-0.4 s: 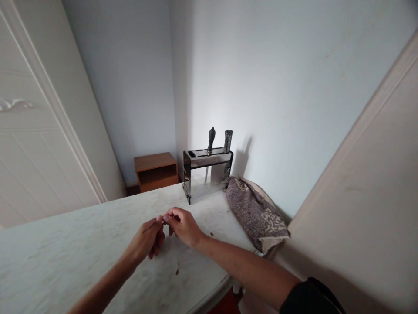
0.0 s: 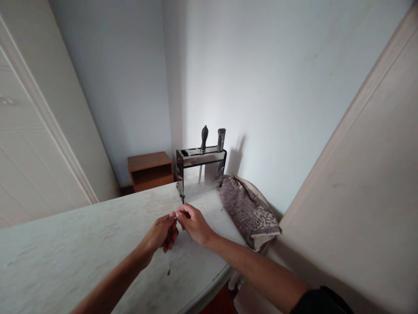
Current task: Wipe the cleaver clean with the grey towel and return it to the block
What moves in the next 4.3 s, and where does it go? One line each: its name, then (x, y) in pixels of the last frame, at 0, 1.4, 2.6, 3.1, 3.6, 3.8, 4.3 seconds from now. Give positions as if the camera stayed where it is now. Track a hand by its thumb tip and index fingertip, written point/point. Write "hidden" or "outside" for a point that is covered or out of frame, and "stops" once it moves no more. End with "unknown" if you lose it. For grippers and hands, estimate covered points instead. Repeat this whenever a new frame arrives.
metal knife block with knives: (201, 172) hidden (120, 201) outside outside outside outside
grey patterned towel: (248, 212) (248, 212) (245, 213) (217, 228) (177, 249) (121, 290) outside
right hand: (176, 214)/(176, 219) (233, 180)/(231, 183) (224, 191)/(231, 187) unknown

